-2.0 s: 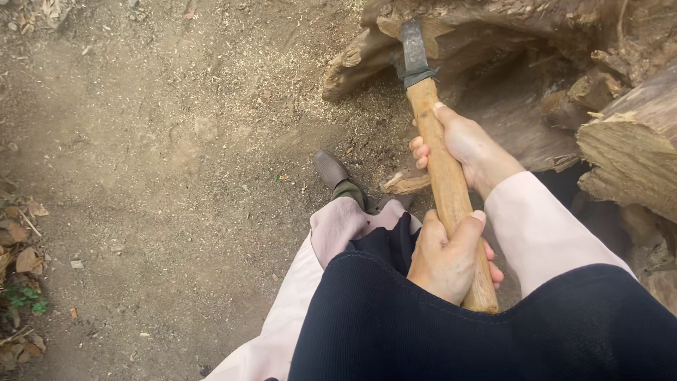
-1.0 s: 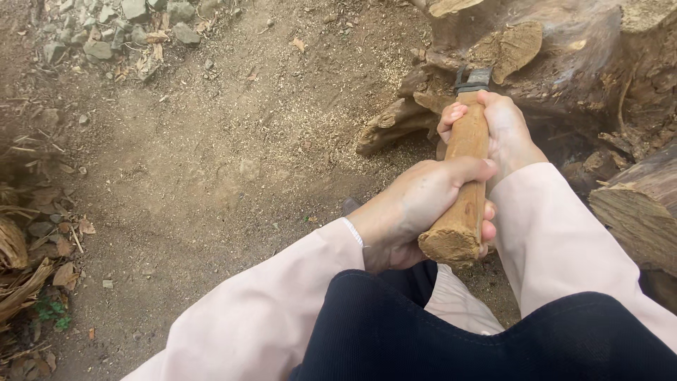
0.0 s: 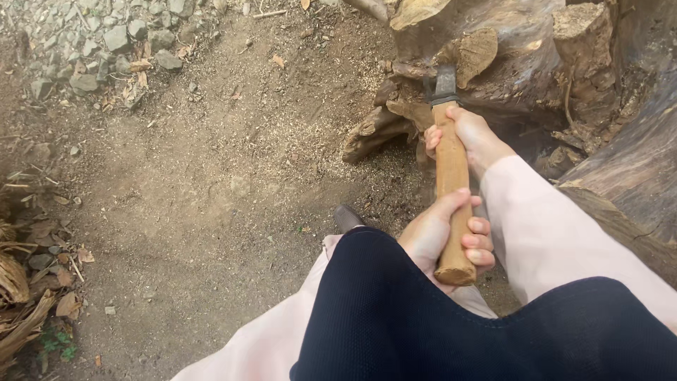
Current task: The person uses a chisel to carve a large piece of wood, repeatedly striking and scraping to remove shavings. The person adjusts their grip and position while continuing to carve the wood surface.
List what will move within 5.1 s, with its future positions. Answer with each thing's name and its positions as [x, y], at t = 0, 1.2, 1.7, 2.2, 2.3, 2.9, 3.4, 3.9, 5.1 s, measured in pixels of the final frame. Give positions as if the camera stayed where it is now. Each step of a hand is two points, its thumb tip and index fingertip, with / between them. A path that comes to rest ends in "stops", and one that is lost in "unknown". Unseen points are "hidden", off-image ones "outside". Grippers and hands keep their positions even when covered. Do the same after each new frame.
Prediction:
wooden-handled chisel: [452, 169] [453, 143] [435, 166] [402, 131] [389, 133] [402, 159] [412, 174] [410, 172] [352, 34]
left hand: [467, 185]/[481, 197] [455, 152]/[476, 182] [431, 186]/[444, 212] [371, 110]/[404, 130] [361, 120]/[396, 136] [366, 180]/[389, 200] [397, 198]/[417, 227] [406, 217]/[396, 234] outside
right hand: [442, 104]/[431, 119] [443, 92]/[435, 105] [440, 98]/[429, 107] [433, 74]/[418, 90] [429, 79]/[421, 87] [426, 105]/[450, 97] [429, 106]/[431, 102] [427, 112]/[412, 127] [414, 37]/[391, 56]

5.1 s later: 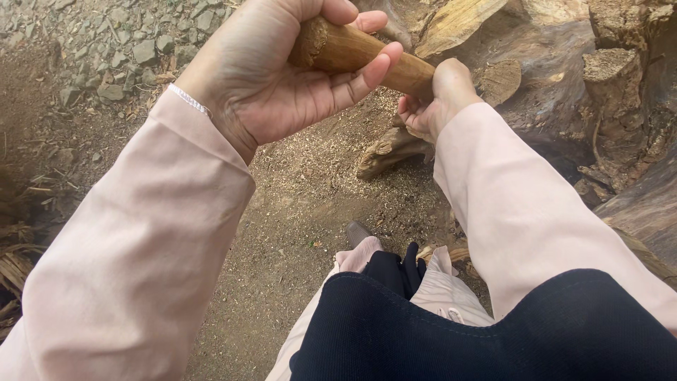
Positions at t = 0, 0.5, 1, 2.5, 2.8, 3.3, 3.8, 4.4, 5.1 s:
wooden-handled chisel: [394, 68] [426, 110] [434, 191] [465, 192] [451, 190] [437, 199] [434, 215] [458, 196] [436, 188]
left hand: [346, 19]/[355, 21] [391, 123]/[412, 100] [450, 284]/[419, 211] [456, 225]/[476, 250] [466, 240]/[459, 253] [430, 219]/[438, 250] [405, 237]/[421, 264] [436, 231]/[451, 267] [425, 227]/[433, 238]
right hand: [446, 68]/[421, 84] [457, 91]/[426, 97] [446, 135]/[433, 140] [471, 133]/[474, 134] [461, 132]/[446, 144] [456, 137]/[465, 134] [447, 161]/[479, 136] [464, 146]/[480, 129] [468, 135]/[441, 142]

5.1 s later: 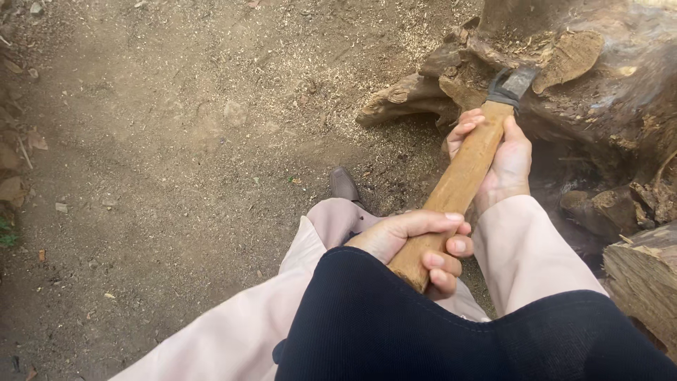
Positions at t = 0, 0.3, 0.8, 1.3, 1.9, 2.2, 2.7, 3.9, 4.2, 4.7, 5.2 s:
wooden-handled chisel: [469, 169] [484, 183] [485, 177] [472, 164] [494, 183] [489, 183] [494, 195] [515, 192] [504, 199] [489, 194] [498, 188]
left hand: [465, 220]/[467, 233] [492, 236]/[486, 258] [501, 230]/[489, 254] [490, 208]/[474, 231] [492, 217]/[501, 254] [502, 219]/[495, 251] [497, 236]/[494, 271] [502, 218]/[522, 261] [511, 224]/[542, 280] [503, 235]/[520, 261] [492, 232]/[508, 267]
right hand: [511, 115]/[480, 114] [512, 122]/[483, 126] [508, 119]/[481, 129] [507, 106]/[481, 114] [515, 113]/[495, 127] [515, 111]/[495, 119] [515, 125]/[498, 135] [514, 133]/[541, 120] [498, 130]/[518, 115] [472, 118]/[476, 111] [512, 118]/[498, 131]

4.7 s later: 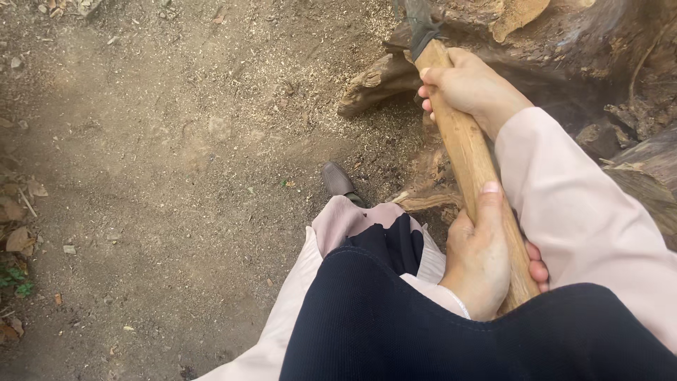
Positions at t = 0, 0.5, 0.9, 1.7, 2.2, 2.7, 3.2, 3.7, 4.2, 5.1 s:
wooden-handled chisel: [465, 146] [476, 140] [458, 137] [494, 149] [476, 139] [477, 143] [438, 150] [423, 141] [450, 189] [419, 157]
left hand: [480, 177]/[505, 204] [471, 180]/[494, 213] [462, 171]/[470, 196] [513, 202]/[509, 224] [475, 171]/[493, 210] [480, 181]/[505, 221] [437, 189]/[464, 225] [423, 181]/[445, 205] [452, 246]/[459, 260] [413, 193]/[432, 208]
right hand: [438, 75]/[442, 69] [481, 71]/[471, 87] [467, 66]/[456, 81] [490, 73]/[475, 92] [475, 69]/[468, 82] [468, 73]/[471, 83] [427, 88]/[442, 86] [405, 88]/[413, 89] [451, 119]/[445, 130] [415, 95]/[405, 109]

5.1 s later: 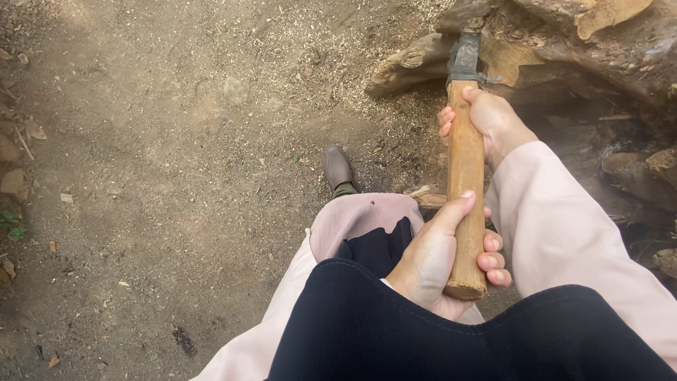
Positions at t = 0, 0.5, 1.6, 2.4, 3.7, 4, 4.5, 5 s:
wooden-handled chisel: [465, 159] [454, 156] [449, 78] [418, 77] [383, 63] [388, 66] [389, 62] [424, 90]
left hand: [465, 202]/[481, 220] [452, 183]/[476, 223] [413, 106]/[420, 159] [381, 112]/[382, 161] [347, 131]/[344, 155] [333, 113]/[328, 137] [345, 91]/[330, 134] [392, 122]/[379, 175]
right hand: [465, 88]/[451, 102] [453, 93]/[446, 106] [498, 9]/[483, 20] [442, 36]/[459, 40] [422, 21]/[408, 31] [448, 29]/[422, 32] [451, 22]/[419, 21] [473, 21]/[445, 39]

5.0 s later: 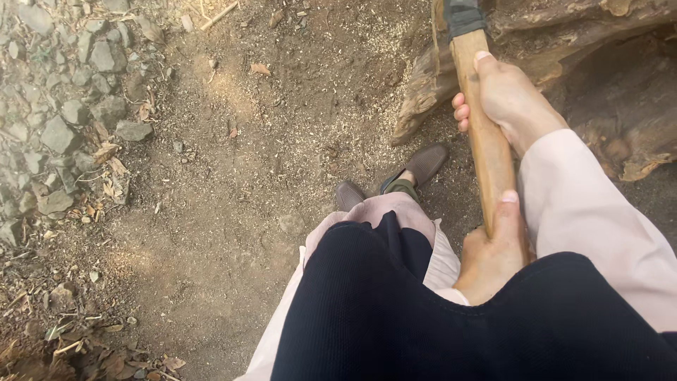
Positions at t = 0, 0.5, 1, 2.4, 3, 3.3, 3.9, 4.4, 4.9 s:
wooden-handled chisel: [488, 138] [465, 140] [461, 145] [430, 87] [418, 61] [430, 75] [437, 72] [472, 38] [479, 76]
left hand: [496, 192]/[513, 235] [477, 202]/[488, 239] [469, 192]/[488, 225] [442, 160]/[440, 166] [415, 112]/[419, 139] [438, 130]/[434, 156] [447, 92]/[452, 129] [452, 57]/[501, 96] [459, 115]/[498, 167]
right hand: [479, 52]/[458, 77] [470, 58]/[445, 84] [465, 55]/[449, 80] [447, 4]/[422, 21] outside/[417, 21] [445, 2]/[426, 34] outside/[430, 1] outside [470, 20]/outside

